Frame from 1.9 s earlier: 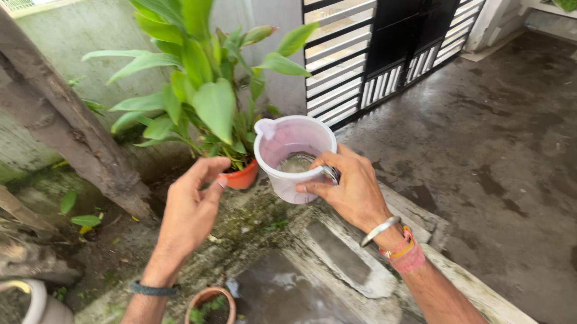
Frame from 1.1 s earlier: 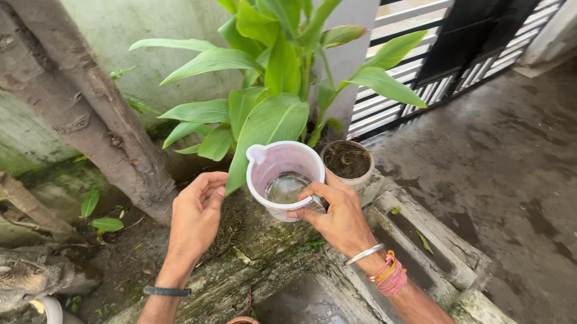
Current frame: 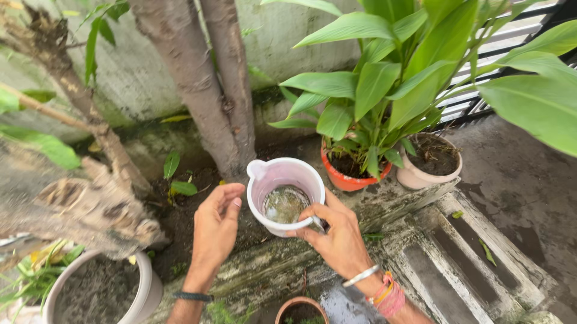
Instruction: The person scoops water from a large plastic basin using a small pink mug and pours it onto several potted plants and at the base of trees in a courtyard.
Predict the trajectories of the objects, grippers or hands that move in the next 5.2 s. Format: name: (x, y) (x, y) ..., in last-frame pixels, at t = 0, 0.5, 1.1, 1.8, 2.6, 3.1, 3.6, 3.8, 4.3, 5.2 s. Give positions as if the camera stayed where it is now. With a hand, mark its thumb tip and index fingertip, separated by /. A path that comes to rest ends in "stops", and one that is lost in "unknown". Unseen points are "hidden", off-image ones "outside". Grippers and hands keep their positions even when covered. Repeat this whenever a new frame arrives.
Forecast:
small pink plastic mug: (286, 196) (243, 189) (201, 187) (150, 206) (114, 188) (120, 182) (119, 182) (125, 183) (120, 184) (102, 176)
left hand: (237, 200)/(241, 187) (199, 213)/(201, 196) (187, 220)/(181, 210) (128, 220)/(129, 215) (104, 215)/(108, 211) (112, 208)/(119, 205) (106, 212)/(108, 211) (109, 211)/(109, 210) (121, 213)/(97, 212) (117, 226)/(84, 216)
right hand: (294, 237)/(303, 219) (249, 224)/(260, 206) (217, 209)/(218, 195) (163, 213)/(161, 205) (128, 195)/(120, 185) (131, 193)/(127, 181) (131, 193)/(126, 179) (139, 195)/(132, 181) (132, 194)/(127, 180) (121, 185)/(109, 174)

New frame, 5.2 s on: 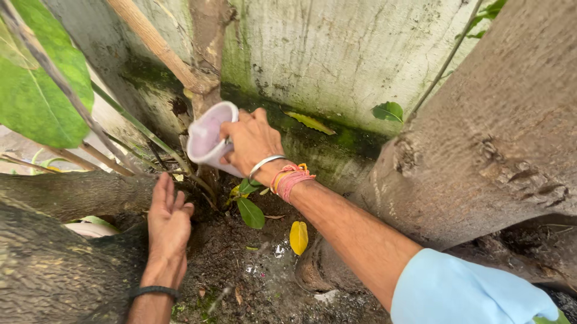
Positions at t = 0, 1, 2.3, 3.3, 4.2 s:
small pink plastic mug: (215, 139) (195, 173) (268, 222) outside outside
left hand: (186, 219)/(162, 174) (188, 221)/(154, 220) (224, 239)/(214, 219) outside/(281, 271) outside
right hand: (227, 166)/(224, 142) (214, 182)/(200, 170) (274, 259)/(287, 232) outside outside

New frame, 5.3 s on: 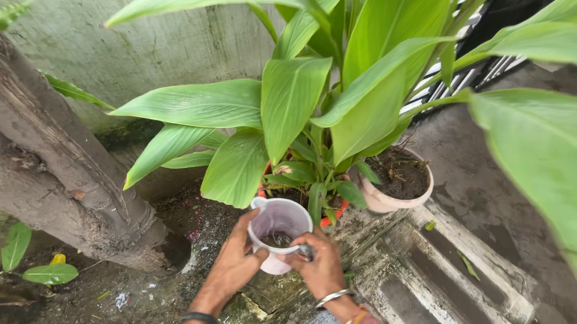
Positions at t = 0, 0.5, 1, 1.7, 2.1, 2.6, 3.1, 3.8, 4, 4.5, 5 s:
small pink plastic mug: (280, 233) (264, 235) (290, 216) (291, 212) (286, 223) (296, 217) (295, 222) (285, 221) (285, 215) (281, 208) (341, 217)
left hand: (265, 252)/(257, 208) (262, 261)/(243, 241) (277, 199)/(270, 185) (279, 213)/(274, 199) (265, 202)/(253, 192) (282, 207)/(276, 184) (278, 224)/(282, 211) (268, 227)/(272, 207) (266, 224)/(269, 207) (280, 226)/(270, 214) (321, 234)/(321, 215)
right hand: (278, 257)/(288, 249) (300, 220)/(290, 222) (307, 201)/(294, 201) (303, 196)/(297, 197) (313, 192)/(303, 190) (310, 190)/(309, 190) (309, 200)/(304, 197) (303, 210)/(298, 209) (299, 202)/(295, 199) (298, 213)/(299, 199) (351, 244)/(359, 221)

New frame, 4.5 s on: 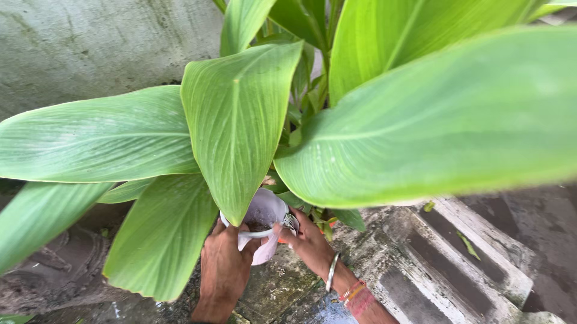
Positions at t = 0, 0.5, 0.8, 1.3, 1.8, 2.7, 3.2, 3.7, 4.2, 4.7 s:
small pink plastic mug: (258, 223) (328, 230) (342, 215) (366, 190) (365, 187) (338, 175) (312, 209) (279, 254) (229, 257) (261, 226)
left hand: (257, 245)/(245, 231) (305, 255)/(303, 231) (335, 232)/(337, 211) (319, 196)/(319, 188) (292, 176)/(296, 177) (310, 184)/(309, 175) (326, 204)/(317, 179) (282, 297)/(249, 215) (233, 293)/(199, 232) (259, 253)/(251, 213)
right hand: (277, 229)/(279, 206) (342, 260)/(350, 231) (377, 240)/(379, 214) (363, 209)/(361, 185) (367, 222)/(369, 189) (336, 205)/(342, 188) (355, 223)/(363, 218) (279, 281)/(295, 268) (270, 240)/(265, 242) (278, 212)/(263, 211)

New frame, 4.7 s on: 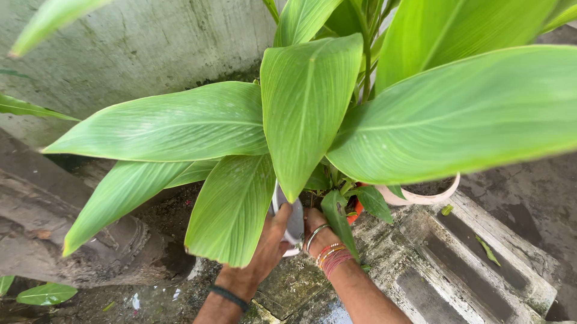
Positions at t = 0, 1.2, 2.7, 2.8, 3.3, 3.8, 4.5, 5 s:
small pink plastic mug: (288, 221) (305, 219) (297, 206) (298, 208) (368, 253) (380, 196) (374, 204) (344, 248)
left hand: (289, 246)/(284, 207) (304, 211)/(301, 186) (291, 228)/(286, 212) (294, 235)/(292, 224) (301, 248)/(308, 231) (339, 184)/(339, 185) (338, 193)/(345, 200) (305, 217)/(312, 211)
right hand: (303, 210)/(288, 208) (319, 192)/(309, 194) (305, 226)/(329, 196) (304, 247)/(338, 189) (374, 286)/(384, 258) (379, 215)/(384, 192) (377, 228)/(380, 204) (346, 262)/(360, 250)

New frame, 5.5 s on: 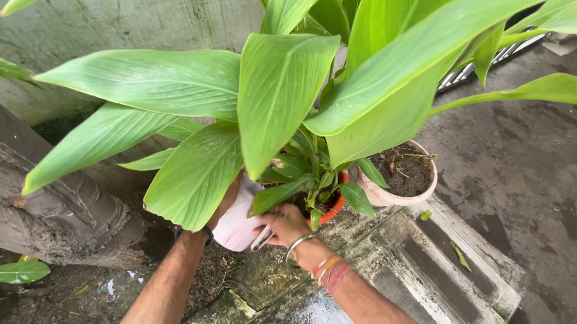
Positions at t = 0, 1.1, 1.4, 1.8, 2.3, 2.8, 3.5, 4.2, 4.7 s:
small pink plastic mug: (242, 216) (260, 191) (256, 202) (281, 180) (291, 168) (250, 196) outside hidden hidden
left hand: (243, 181)/(248, 178) (247, 171)/(247, 172) (246, 174)/(246, 176) (271, 167)/(265, 170) (275, 169)/(272, 147) (227, 209)/(227, 193) outside unknown
right hand: (260, 215)/(259, 212) (276, 179)/(278, 181) (257, 214)/(263, 206) (297, 181)/(289, 183) (310, 172)/(299, 169) (261, 200)/(272, 199) outside unknown

